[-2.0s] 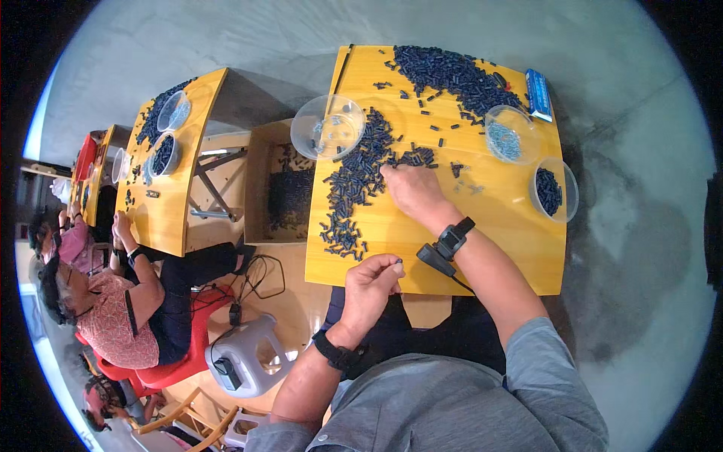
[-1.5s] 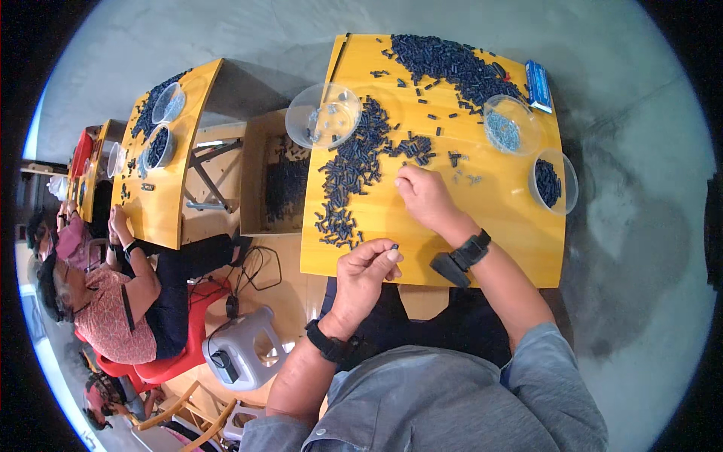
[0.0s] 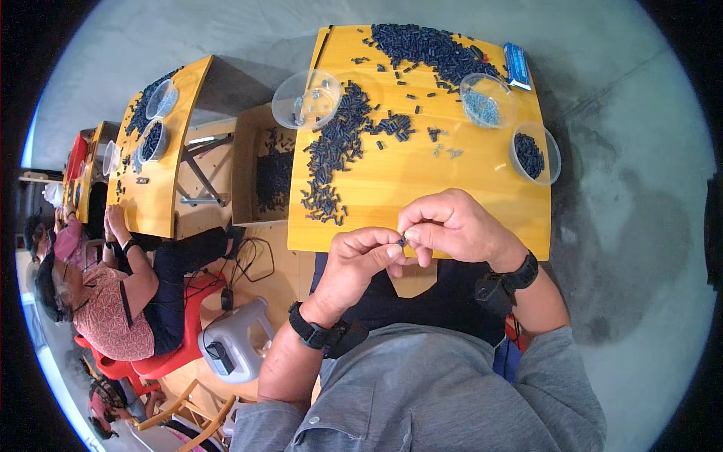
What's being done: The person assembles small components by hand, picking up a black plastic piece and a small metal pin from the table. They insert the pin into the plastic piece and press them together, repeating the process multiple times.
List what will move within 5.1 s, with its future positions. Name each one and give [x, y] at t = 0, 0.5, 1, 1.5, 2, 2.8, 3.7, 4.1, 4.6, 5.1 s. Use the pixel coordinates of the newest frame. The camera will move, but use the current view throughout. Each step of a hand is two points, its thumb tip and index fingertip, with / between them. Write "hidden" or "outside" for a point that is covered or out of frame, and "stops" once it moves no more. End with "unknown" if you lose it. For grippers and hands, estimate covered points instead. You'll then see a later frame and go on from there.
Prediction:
black plastic sleeve: [401, 242] [407, 235] [413, 227] [415, 232] hidden hidden hidden hidden hidden hidden
black plastic sleeve: hidden hidden hidden hidden hidden hidden hidden [430, 135] [427, 137] [417, 183]
left hand: [396, 246]/[403, 244] [398, 244]/[406, 240] [409, 241]/[412, 231] [413, 241]/[420, 237] [415, 244]/[426, 241] [402, 240]/[402, 221] [385, 218]/[389, 221] [386, 219]/[390, 221] [385, 219]/[389, 220] [390, 210]/[392, 196]
right hand: [413, 231]/[412, 241] [411, 240]/[409, 237] [437, 195]/[426, 239] [420, 209]/[423, 260] [408, 215]/[419, 259] [507, 164]/[509, 181] [444, 139]/[441, 134] [442, 137]/[438, 134] [435, 143]/[432, 142] [422, 185]/[416, 188]

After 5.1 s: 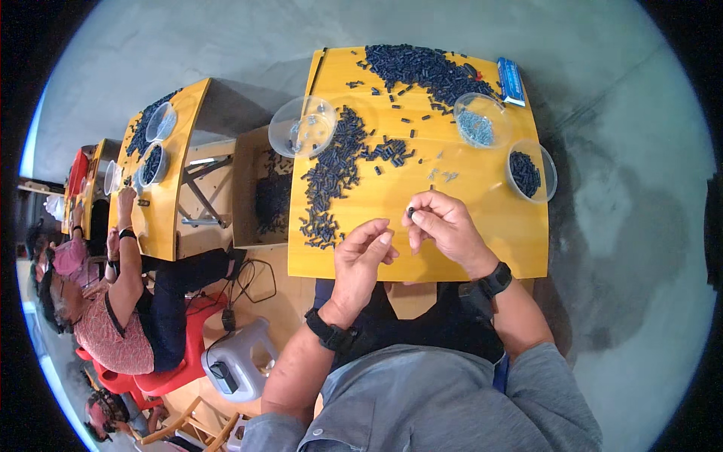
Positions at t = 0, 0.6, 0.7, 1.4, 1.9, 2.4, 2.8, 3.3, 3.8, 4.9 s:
black plastic sleeve: [411, 211] [392, 239] [388, 239] [379, 247] [379, 247] [378, 247] [378, 244] [397, 244] [406, 257] [406, 266]
small metal pin: hidden hidden hidden hidden hidden hidden [427, 197] [424, 228] [412, 258] [410, 268]
left hand: [385, 237]/[387, 224] [389, 246]/[396, 239] [385, 245]/[393, 240] [378, 251]/[382, 252] [377, 251]/[380, 250] [376, 251]/[379, 250] [375, 249]/[379, 247] [391, 251]/[396, 247] [400, 265]/[407, 261] [404, 272]/[410, 264]
right hand: [416, 213]/[410, 215] [405, 245]/[401, 246] [404, 246]/[402, 248] [432, 181]/[436, 180] [442, 189]/[445, 188] [431, 185]/[436, 184] [433, 196]/[428, 198] [433, 225]/[426, 226] [424, 258]/[417, 258] [421, 268]/[421, 267]

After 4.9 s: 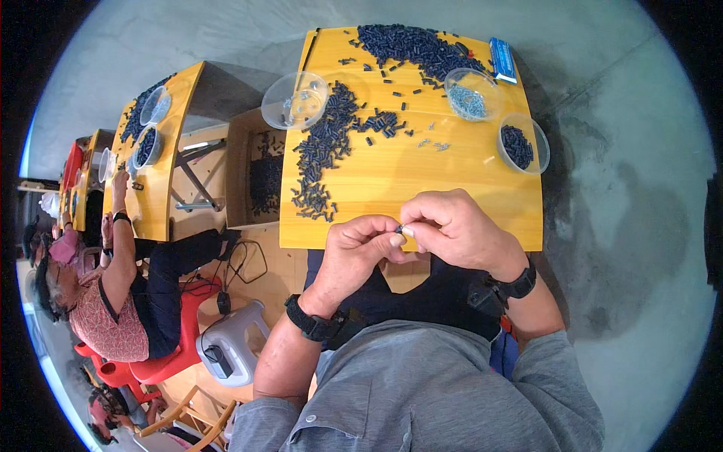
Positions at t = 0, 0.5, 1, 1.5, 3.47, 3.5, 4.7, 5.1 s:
black plastic sleeve: [399, 229] [397, 224] [397, 224] [398, 231] [384, 215] [384, 214] [397, 227] [397, 225]
left hand: [396, 235]/[402, 227] [392, 231]/[398, 223] [393, 229]/[399, 225] [395, 235]/[401, 234] [382, 220]/[386, 218] [382, 220]/[386, 218] [393, 234]/[398, 227] [390, 233]/[395, 227]
right hand: [413, 228]/[414, 227] [413, 222]/[408, 219] [408, 224]/[405, 222] [410, 228]/[408, 228] [416, 174]/[417, 175] [416, 179]/[417, 180] [414, 216]/[406, 213] [410, 215]/[403, 214]

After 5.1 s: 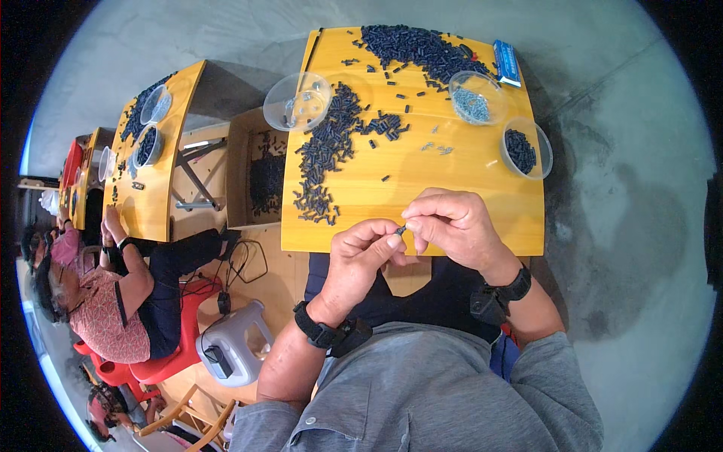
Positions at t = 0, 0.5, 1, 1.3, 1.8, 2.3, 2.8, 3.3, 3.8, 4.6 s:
right hand: [414, 222]/[407, 221] [412, 220]/[407, 223] [408, 219]/[411, 228] [406, 218]/[409, 226] [405, 215]/[404, 228] [401, 210]/[400, 224] [398, 207]/[405, 227] [407, 221]/[409, 235] [406, 211]/[408, 231] [405, 209]/[410, 252]

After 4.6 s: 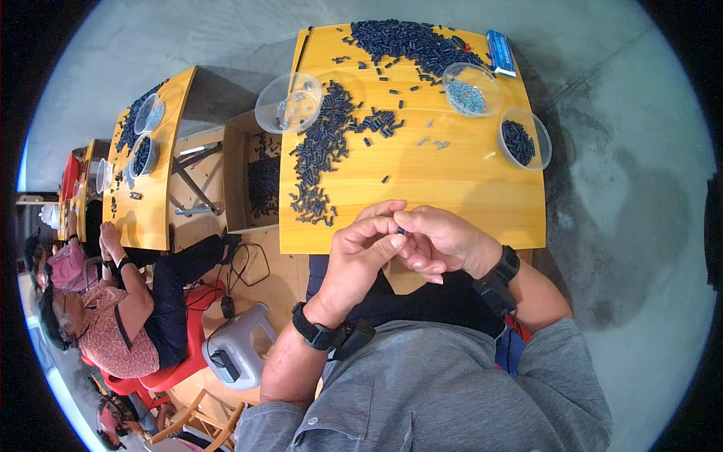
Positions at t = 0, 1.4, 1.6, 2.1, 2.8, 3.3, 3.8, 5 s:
black plastic sleeve: [367, 141] [367, 141] [367, 141] [367, 141] [368, 142] [391, 177] [386, 220] hidden
left hand: [401, 239]/[407, 233] [399, 238]/[406, 227] [379, 220]/[377, 214] [369, 202]/[367, 198] [372, 200]/[369, 197] [369, 197]/[369, 190] [380, 214]/[385, 216] [391, 237]/[392, 238]
right hand: [401, 209]/[408, 252] [416, 217]/[422, 242] [507, 146]/[516, 156] [442, 148]/[443, 147] [375, 147]/[382, 147] [399, 183]/[397, 183] [392, 217]/[395, 210] [396, 230]/[392, 237]

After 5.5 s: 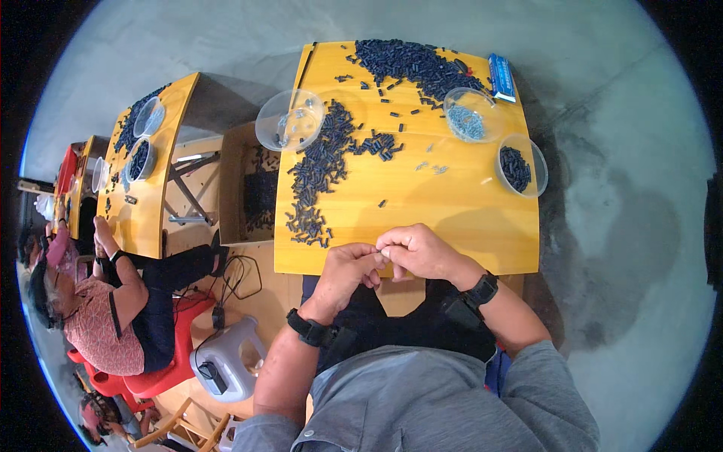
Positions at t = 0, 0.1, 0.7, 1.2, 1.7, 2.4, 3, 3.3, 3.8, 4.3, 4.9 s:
black plastic sleeve: hidden [379, 248] [370, 243] [368, 242] [369, 241] [366, 241] [388, 250] [391, 254] stops
small metal pin: hidden hidden hidden hidden hidden hidden [402, 239] [396, 251] [394, 252] [392, 252] hidden
left hand: [382, 257]/[384, 260] [380, 253]/[384, 256] [370, 248]/[372, 249] [368, 247]/[370, 248] [368, 246]/[370, 246] [365, 246]/[368, 244] [384, 256]/[388, 250] [387, 261]/[391, 254] [388, 262]/[393, 258] unknown
right hand: [388, 250]/[381, 253] [391, 241]/[384, 245] [423, 171]/[420, 168] [424, 177]/[422, 175] [437, 177]/[434, 175] [432, 188]/[436, 189] [411, 239]/[404, 238] [409, 249]/[400, 250] [402, 259]/[399, 257] [402, 254]/[400, 252] [402, 249]/[396, 246]

